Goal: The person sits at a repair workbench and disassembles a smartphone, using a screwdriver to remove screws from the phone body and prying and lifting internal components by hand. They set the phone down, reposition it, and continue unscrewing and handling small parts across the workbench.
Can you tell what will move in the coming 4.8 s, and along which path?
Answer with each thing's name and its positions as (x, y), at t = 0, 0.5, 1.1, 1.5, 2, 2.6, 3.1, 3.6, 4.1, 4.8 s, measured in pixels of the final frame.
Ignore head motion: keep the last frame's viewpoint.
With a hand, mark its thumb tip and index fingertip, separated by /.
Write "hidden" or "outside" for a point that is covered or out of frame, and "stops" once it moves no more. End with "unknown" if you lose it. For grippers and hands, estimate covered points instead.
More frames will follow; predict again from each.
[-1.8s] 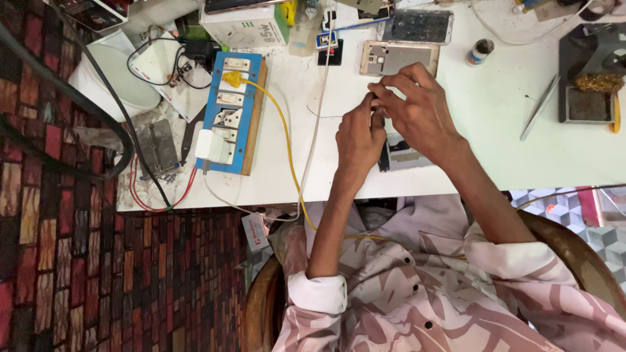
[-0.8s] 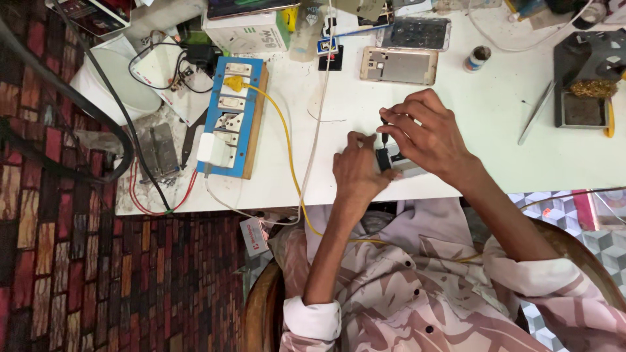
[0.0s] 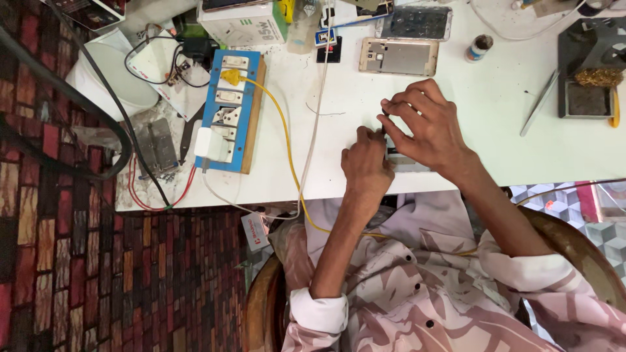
left hand: (385, 164)/(380, 132) (381, 164)/(377, 138) (390, 176)/(378, 127) (400, 172)/(379, 122) (397, 169)/(379, 123) (398, 172)/(382, 132) (398, 169)/(381, 132) stops
right hand: (384, 118)/(385, 107) (386, 120)/(381, 115) (398, 118)/(379, 101) (406, 122)/(389, 115) (410, 124)/(395, 117) (408, 136)/(416, 128) (406, 128)/(411, 119) (390, 138)/(400, 128) (403, 143)/(403, 127) (403, 133)/(401, 122)

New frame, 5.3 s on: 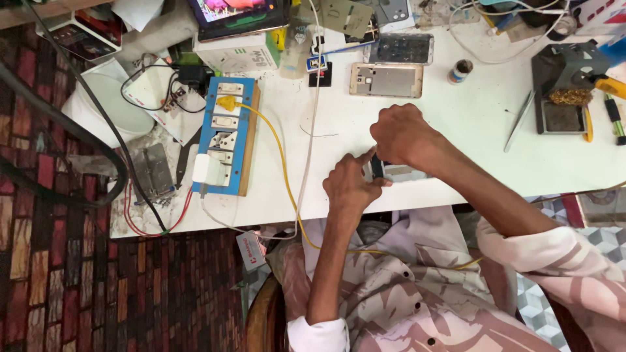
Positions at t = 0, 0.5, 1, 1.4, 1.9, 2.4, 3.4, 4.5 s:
left hand: (392, 185)/(373, 147) (392, 185)/(371, 149) (391, 182)/(373, 150) (391, 183)/(373, 154) (390, 182)/(373, 149) (390, 182)/(371, 161) stops
right hand: (383, 150)/(388, 143) (392, 153)/(384, 140) (374, 155)/(379, 137) (370, 155)/(374, 134) (376, 148)/(380, 137) (374, 152)/(373, 138) (369, 153)/(372, 135) (374, 152)/(376, 141)

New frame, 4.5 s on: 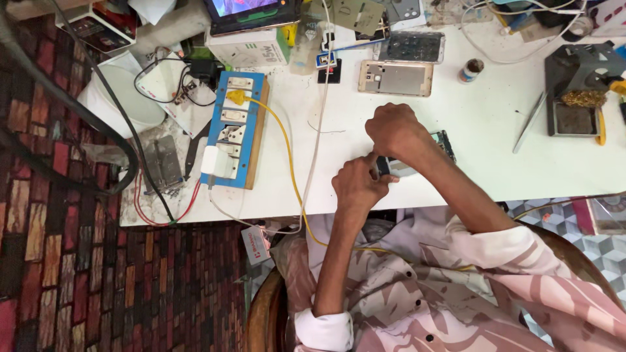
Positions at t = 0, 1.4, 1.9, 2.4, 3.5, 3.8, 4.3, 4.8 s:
black and yellow-green screwdriver: hidden hidden hidden hidden (423, 117) (427, 118) (425, 136) (426, 139)
left hand: (398, 181)/(381, 157) (396, 180)/(374, 144) (395, 178)/(373, 145) (396, 175)/(373, 140) (380, 172)/(374, 144) (370, 165)/(378, 147) (370, 156)/(378, 149) (377, 171)/(376, 151)
right hand: (381, 150)/(384, 139) (392, 144)/(395, 136) (379, 147)/(385, 134) (395, 144)/(396, 132) (423, 121)/(418, 124) (424, 123)/(434, 116) (419, 130)/(421, 127) (420, 139)/(427, 137)

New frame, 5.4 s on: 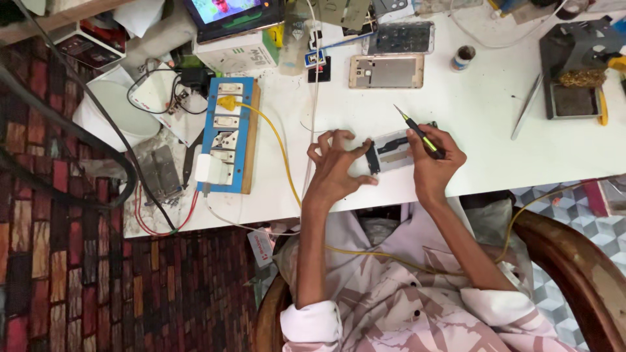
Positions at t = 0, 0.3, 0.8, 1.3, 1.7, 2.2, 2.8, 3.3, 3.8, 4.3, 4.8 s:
black and yellow-green screwdriver: (419, 132) (424, 133) (416, 143) (419, 148) (416, 149) (415, 149) (389, 148) (383, 146) (382, 146) (381, 140) (386, 141)
left hand: (376, 183)/(370, 145) (382, 183)/(372, 145) (370, 166)/(375, 153) (372, 157)/(371, 147) (376, 161)/(373, 149) (374, 158)/(370, 147) (393, 177)/(387, 147) (381, 165)/(386, 159) (382, 171)/(391, 156) (367, 162)/(382, 154) (380, 159)/(391, 154)
right hand: (410, 131)/(419, 127) (418, 130)/(423, 126) (403, 144)/(428, 122) (405, 152)/(439, 125) (405, 152)/(438, 124) (403, 153)/(431, 128) (389, 165)/(384, 142) (399, 153)/(374, 130) (397, 148)/(381, 135) (395, 139)/(376, 127) (392, 144)/(390, 138)

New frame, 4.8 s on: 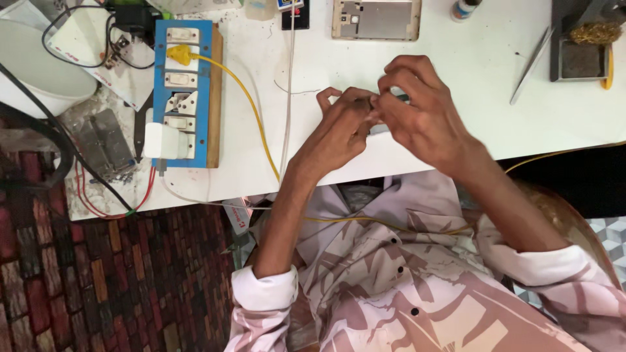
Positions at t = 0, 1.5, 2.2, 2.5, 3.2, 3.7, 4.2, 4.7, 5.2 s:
black and yellow-green screwdriver: (375, 104) (380, 108) (380, 112) (380, 112) (381, 111) (386, 100) (376, 111) (370, 116) (413, 87)
left hand: (364, 124)/(377, 118) (350, 126)/(372, 117) (360, 127)/(369, 122) (355, 122)/(374, 117) (350, 125)/(375, 115) (364, 130)/(375, 109) (359, 121)/(365, 115) (355, 125)/(362, 111) (362, 143)/(360, 83)
right hand: (381, 107)/(379, 101) (381, 117)/(387, 115) (384, 110)/(377, 106) (388, 111)/(381, 111) (397, 118)/(386, 115) (391, 106)/(382, 105) (373, 111)/(375, 105) (371, 118)/(377, 117) (443, 65)/(458, 53)

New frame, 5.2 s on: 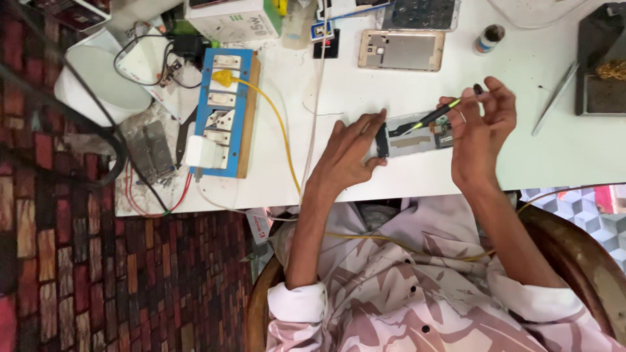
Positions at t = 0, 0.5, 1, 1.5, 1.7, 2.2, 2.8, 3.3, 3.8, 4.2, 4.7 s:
opened smartphone body: (417, 134) (415, 131) (417, 101) (433, 93) (435, 88) (426, 113) (411, 141) (409, 141) (410, 139) stops
black and yellow-green screwdriver: (434, 115) (458, 106) (490, 94) (490, 94) hidden hidden hidden hidden (482, 93) (481, 106) (481, 106)
left hand: (384, 164)/(385, 108) (377, 153)/(385, 113) (347, 132)/(344, 98) (367, 149)/(364, 132) (367, 153)/(367, 135) (381, 158)/(372, 135) (376, 173)/(368, 125) (383, 173)/(368, 127) (380, 161)/(372, 138) (379, 162)/(372, 142) (380, 156)/(372, 140)
right hand: (468, 95)/(484, 84) (412, 119)/(419, 107) (424, 112)/(426, 109) (453, 99)/(438, 97) (448, 99)/(440, 89) (431, 115)/(438, 113) (409, 147)/(409, 123) (426, 113)/(434, 79) (465, 90)/(461, 62) (413, 161)/(383, 146) (408, 160)/(383, 144)

